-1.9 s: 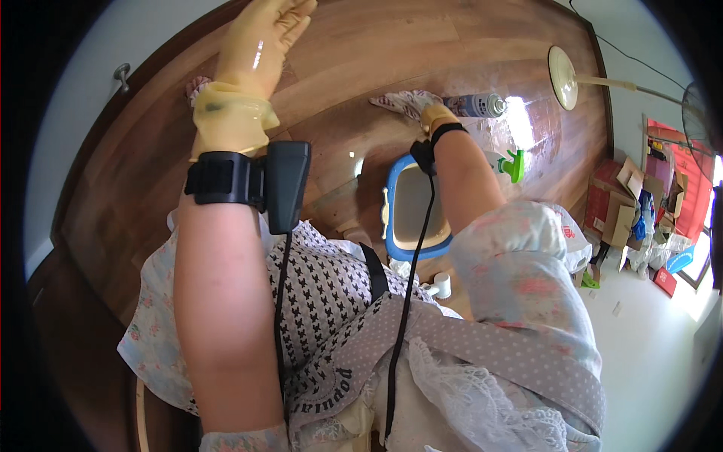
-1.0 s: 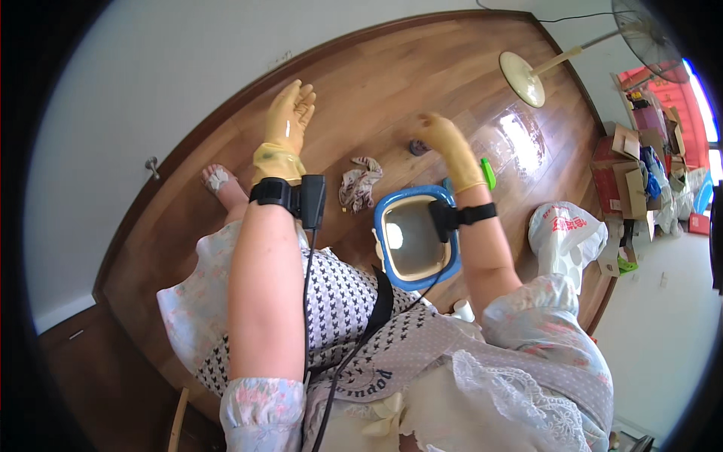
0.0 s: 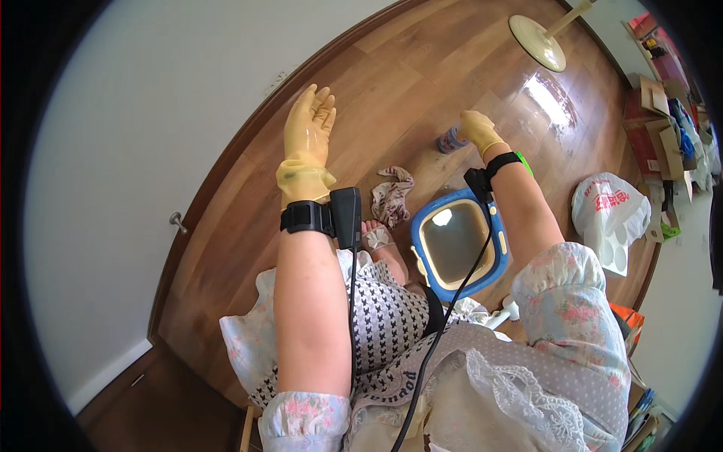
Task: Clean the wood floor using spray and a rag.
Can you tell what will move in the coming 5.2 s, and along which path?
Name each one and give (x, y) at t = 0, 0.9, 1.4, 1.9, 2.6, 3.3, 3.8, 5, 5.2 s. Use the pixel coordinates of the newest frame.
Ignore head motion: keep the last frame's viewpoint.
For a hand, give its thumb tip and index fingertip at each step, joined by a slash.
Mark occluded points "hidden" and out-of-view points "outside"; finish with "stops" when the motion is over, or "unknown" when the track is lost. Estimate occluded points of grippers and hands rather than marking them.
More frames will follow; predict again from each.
patterned cloth rag: (392, 195) (392, 195) (392, 195) (392, 195) (387, 194) (458, 182) (472, 184) (506, 163) (432, 124)
blue aerosol can: (453, 139) (351, 158) stops
spray bottle with green trigger: (524, 163) (524, 163) (500, 173) (407, 126) (393, 130) stops
left hand: (311, 92)/(319, 85) (301, 97)/(312, 88) (331, 79)/(342, 72) (336, 70)/(344, 64) (340, 67)/(347, 63) (360, 64)/(367, 61) (313, 79)/(322, 72) (338, 61)/(348, 54) (317, 69)/(326, 60)
right hand: (463, 131)/(464, 123) (354, 149)/(351, 114) (508, 172)/(515, 160) (407, 121)/(404, 108) (378, 216)/(375, 211) (461, 183)/(456, 178) (460, 194)/(462, 177) (501, 176)/(500, 163) (438, 125)/(435, 122)

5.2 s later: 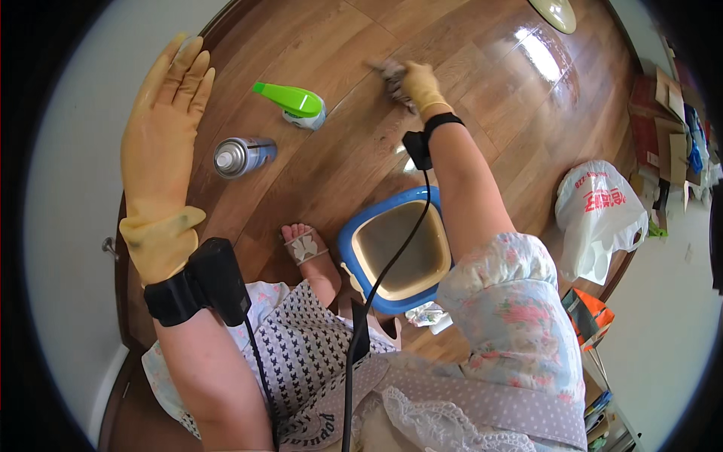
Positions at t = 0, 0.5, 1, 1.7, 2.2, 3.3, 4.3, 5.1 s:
patterned cloth rag: (396, 81) (446, 161) (397, 163) (349, 182) (337, 175) (264, 198) (245, 226) (245, 226)
left hand: (154, 74)/(182, 44) (157, 78)/(170, 50) (135, 126)/(144, 91) (95, 178)/(108, 142) (46, 286)/(44, 257) (233, 298)/(208, 281) (269, 350)/(269, 346) (247, 384)/(250, 380)
right hand: (408, 81)/(405, 76) (447, 155)/(441, 150) (416, 177)/(412, 168) (377, 188)/(375, 182) (359, 154)/(360, 143) (306, 159)/(304, 149) (342, 174)/(327, 153) (428, 124)/(440, 101)

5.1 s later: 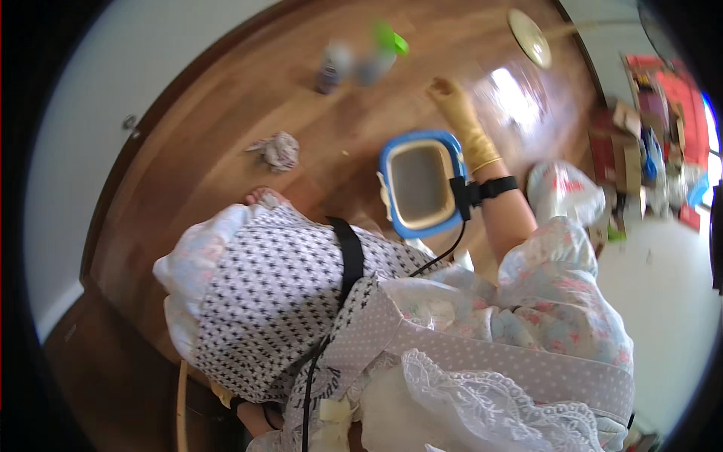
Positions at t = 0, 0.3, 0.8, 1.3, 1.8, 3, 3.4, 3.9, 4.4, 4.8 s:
blue aerosol can: (332, 68) (332, 68) (317, 74) (295, 30) (166, 150) (186, 212) (207, 211) (216, 200) (200, 191) (220, 181)
left hand: (212, 368)/(215, 365) (168, 346)/(171, 340) (145, 416)/(139, 408) (80, 350)/(72, 330) (111, 356)/(100, 344) (146, 410)/(138, 398) (145, 405)/(136, 393) (141, 401)/(133, 387) stops
right hand: (428, 93)/(436, 82) (473, 146)/(489, 130) (302, 88)/(336, 60) (294, 13)/outside (130, 153)/(127, 107) (172, 218)/(153, 201) (196, 216)/(177, 207) (195, 205)/(181, 194) (173, 193)/(163, 174) (197, 188)/(182, 176)

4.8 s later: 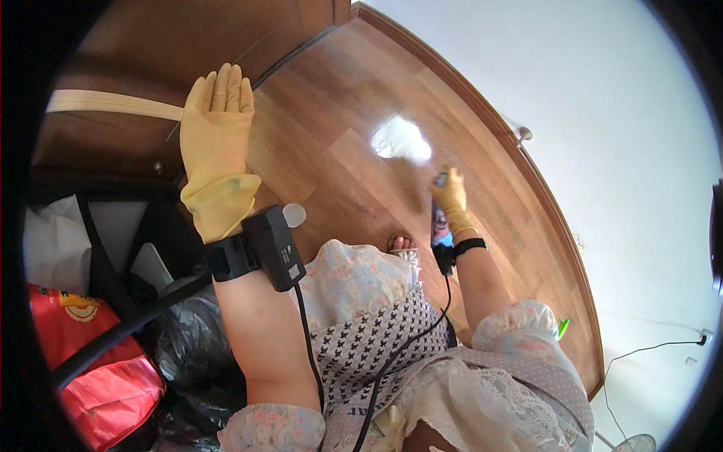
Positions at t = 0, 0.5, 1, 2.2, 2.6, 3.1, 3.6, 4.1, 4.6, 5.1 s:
blue aerosol can: (441, 212) (416, 152) (441, 183) (442, 187) (413, 148) (444, 164) (502, 252) (528, 288) stops
left hand: (198, 86)/(215, 70) (196, 87)/(213, 72) (207, 80)/(222, 62) (213, 82)/(231, 63) (207, 83)/(223, 69) (202, 80)/(217, 67) (187, 91)/(204, 74) (184, 72)/(205, 50) (160, 77)/(187, 47) (191, 64)/(224, 36)
right hand: (432, 183)/(443, 165) (413, 118)/(433, 104) (435, 150)/(451, 135) (447, 154)/(468, 145) (405, 114)/(423, 97) (439, 131)/(461, 110) (513, 233)/(541, 226) (540, 276)/(564, 275) (539, 278)/(564, 279) (531, 281)/(557, 283)

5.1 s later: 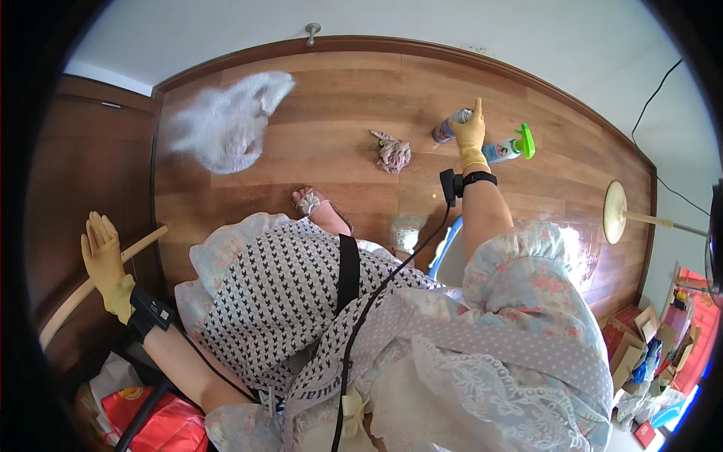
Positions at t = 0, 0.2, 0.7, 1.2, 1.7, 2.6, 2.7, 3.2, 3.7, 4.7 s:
patterned cloth rag: (392, 153) (392, 153) (387, 149) (340, 161) (384, 152) (347, 123) (344, 124) (380, 138) (275, 106) (286, 74)
left hand: (87, 248)/(85, 225) (86, 258)/(90, 218) (107, 229)/(111, 210) (106, 233)/(105, 212) (107, 238)/(107, 216) (111, 235)/(108, 213) (112, 238)/(109, 217) (119, 222)/(119, 201) (116, 233)/(119, 212) (125, 250)/(122, 229)
right hand: (448, 120)/(477, 99) (446, 114)/(466, 91) (380, 163)/(395, 148) (322, 170)/(327, 164) (382, 153)/(388, 150) (354, 114)/(367, 100) (341, 123)/(359, 105) (388, 146)/(386, 132) (284, 121)/(282, 109) (284, 79)/(291, 72)

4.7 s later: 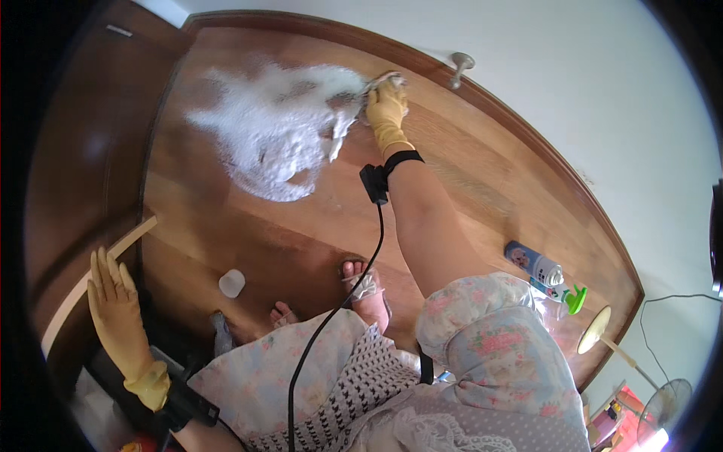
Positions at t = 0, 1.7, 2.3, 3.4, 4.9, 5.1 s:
patterned cloth rag: (384, 90) (379, 131) (374, 149) (288, 203) (348, 152) (416, 193)
left hand: (106, 297)/(102, 263) (100, 347)/(94, 314) (99, 343)/(93, 312) (99, 352)/(93, 317) (107, 342)/(98, 309) (100, 345)/(94, 311)
right hand: (377, 94)/(389, 88) (359, 138)/(379, 122) (376, 160)/(377, 142) (312, 243)/(294, 240) (340, 155)/(334, 132) (408, 197)/(420, 176)

